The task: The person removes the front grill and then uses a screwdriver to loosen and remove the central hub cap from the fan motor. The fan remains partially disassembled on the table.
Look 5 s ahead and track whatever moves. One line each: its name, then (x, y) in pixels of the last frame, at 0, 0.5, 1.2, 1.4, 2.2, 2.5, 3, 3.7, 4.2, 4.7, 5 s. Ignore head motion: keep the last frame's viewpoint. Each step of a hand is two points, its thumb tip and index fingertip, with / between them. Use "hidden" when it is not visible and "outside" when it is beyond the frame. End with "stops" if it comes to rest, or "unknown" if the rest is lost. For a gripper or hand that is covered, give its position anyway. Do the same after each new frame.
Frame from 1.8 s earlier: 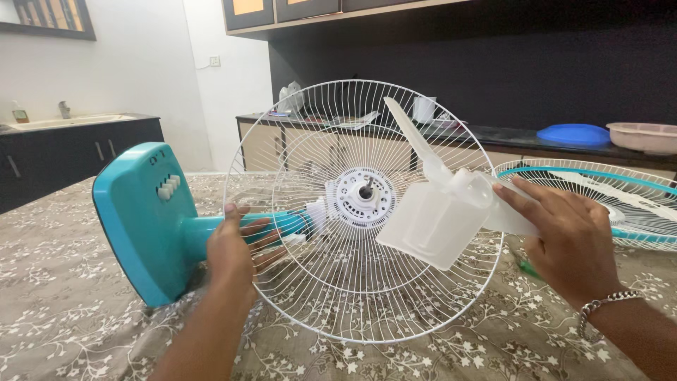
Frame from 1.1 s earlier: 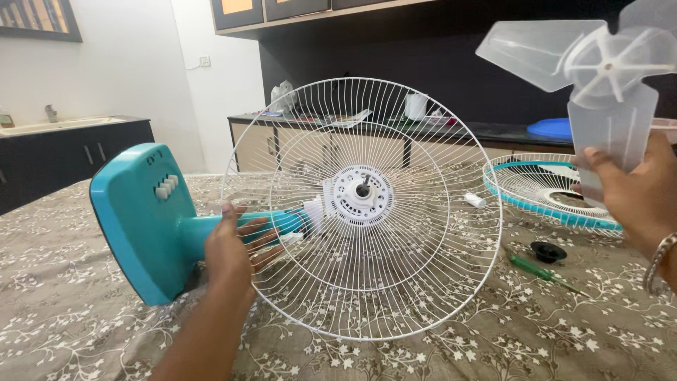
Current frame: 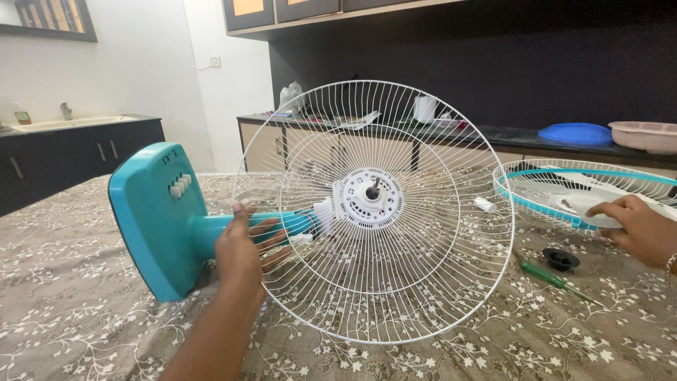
translucent plastic fan blade: (592, 205) (585, 214) stops
white wire rear fan grill: (371, 205) (371, 207) (373, 213) (375, 208) (376, 212) (376, 215) (378, 217) (377, 210) stops
teal fan body with white motor: (208, 233) (208, 233) (208, 233) (208, 233) (204, 243) stops
left hand: (234, 208)/(255, 211) (234, 209)/(254, 213) (372, 219)/(361, 184) (383, 218)/(376, 178) (390, 222)/(388, 190) (383, 232)/(389, 189) (386, 229)/(376, 162) (386, 219)/(370, 166) (383, 217)/(373, 172) (386, 219)/(383, 176) (386, 220)/(385, 173)
right hand: (597, 234)/(589, 215) (586, 245)/(580, 226) (500, 230)/(493, 242) (482, 243)/(462, 257) (508, 244)/(482, 242) (522, 217)/(549, 209) (371, 207)/(374, 190) (375, 185)/(377, 174) (375, 183)/(378, 173) (373, 185)/(374, 175) (375, 188)/(372, 181)

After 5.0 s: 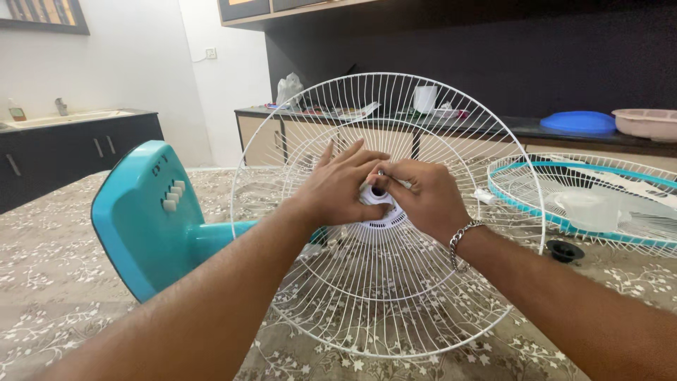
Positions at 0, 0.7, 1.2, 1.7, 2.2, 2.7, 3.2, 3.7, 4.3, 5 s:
left hand: (388, 214)/(386, 166) (389, 206)/(385, 164) (393, 199)/(380, 173) (372, 215)/(371, 169) (375, 210)/(364, 169) (391, 205)/(350, 171) (382, 212)/(376, 175) (388, 206)/(365, 177) (392, 203)/(371, 170) (391, 211)/(371, 168)

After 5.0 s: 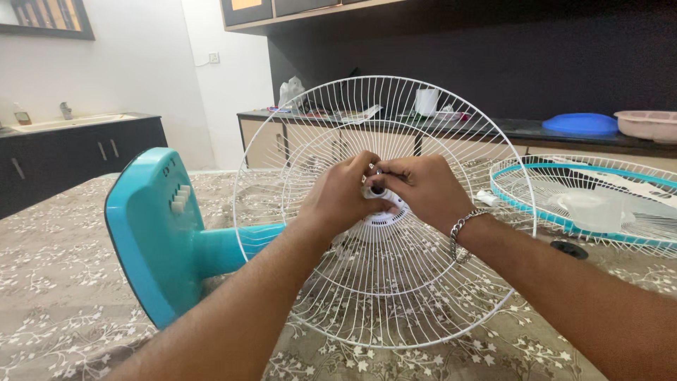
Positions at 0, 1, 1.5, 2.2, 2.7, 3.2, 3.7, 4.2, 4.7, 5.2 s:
left hand: (397, 210)/(378, 168) (388, 214)/(381, 175) (395, 187)/(378, 158) (392, 188)/(371, 169) (386, 210)/(375, 169) (400, 203)/(383, 163) (400, 199)/(377, 172) (399, 222)/(381, 182) (399, 215)/(378, 177) (405, 226)/(375, 182)
right hand: (379, 179)/(375, 172) (381, 181)/(381, 172) (376, 176)/(373, 169) (379, 175)/(384, 166) (379, 176)/(384, 166) (383, 176)/(385, 169) (385, 177)/(385, 168) (388, 191)/(388, 183) (389, 186)/(388, 178) (390, 192)/(390, 183)

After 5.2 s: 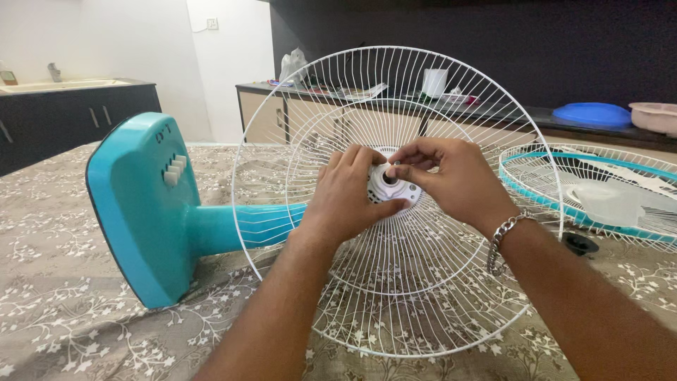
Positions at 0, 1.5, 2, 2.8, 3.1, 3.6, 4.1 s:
left hand: (410, 212)/(380, 164) (406, 183)/(362, 162) (395, 194)/(394, 143) (402, 223)/(368, 208) (367, 185)/(374, 149) (404, 196)/(371, 156) (381, 198)/(373, 163)
right hand: (396, 174)/(396, 165) (389, 157)/(390, 147) (391, 157)/(391, 149) (391, 158)/(390, 150) (390, 157)/(390, 148) (391, 160)/(392, 155) (391, 162)/(393, 157)

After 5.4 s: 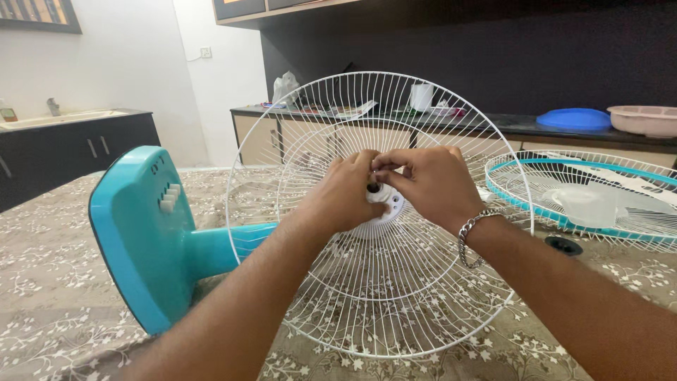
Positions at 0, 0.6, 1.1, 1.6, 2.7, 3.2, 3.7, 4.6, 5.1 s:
white plastic lock nut: (374, 189) (371, 193) (367, 189) (372, 191) (375, 181) (505, 170) (598, 225) (594, 266) (599, 263)
left hand: (385, 213)/(374, 165) (389, 214)/(366, 149) (375, 202)/(347, 165) (381, 209)/(367, 142) (381, 195)/(375, 174) (386, 194)/(379, 191) (386, 197)/(379, 181) (382, 194)/(380, 184) (386, 186)/(384, 178)
right hand: (378, 175)/(376, 172) (376, 176)/(376, 174) (376, 177)/(374, 176) (377, 179)/(377, 171) (377, 175)/(385, 172) (522, 167)/(516, 173) (602, 235)/(614, 229) (601, 278)/(603, 267) (533, 227)/(511, 232)

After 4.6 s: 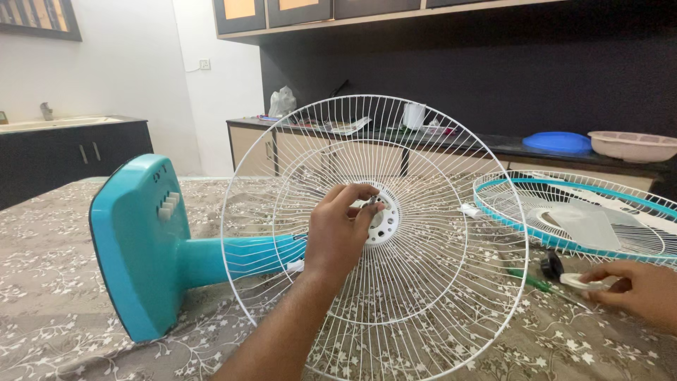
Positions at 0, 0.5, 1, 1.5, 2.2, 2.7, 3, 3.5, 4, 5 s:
white wire rear fan grill: (372, 223) (375, 218) (385, 209) (383, 221) (443, 161) (580, 171) (573, 200) (567, 201) stops
teal fan body with white motor: (197, 260) (200, 254) (202, 258) (202, 258) (202, 258) (202, 258) (202, 258) (202, 258) (187, 262) (180, 261)
left hand: (377, 206)/(376, 196) (382, 198)/(380, 190) (378, 212)/(361, 122) (385, 235)/(369, 145) (383, 161)/(352, 109) (323, 149)/(299, 136) (239, 245)/(221, 230) (189, 297)/(115, 202) (161, 256)/(115, 187) (152, 177)/(149, 128)
right hand: (588, 294)/(590, 283) (523, 242)/(502, 246) (547, 273)/(513, 256) (548, 284)/(515, 263) (600, 221)/(565, 213) (637, 213)/(618, 222) (627, 215)/(615, 230) (523, 240)/(531, 258) (397, 297)/(381, 284) (374, 211)/(369, 201)

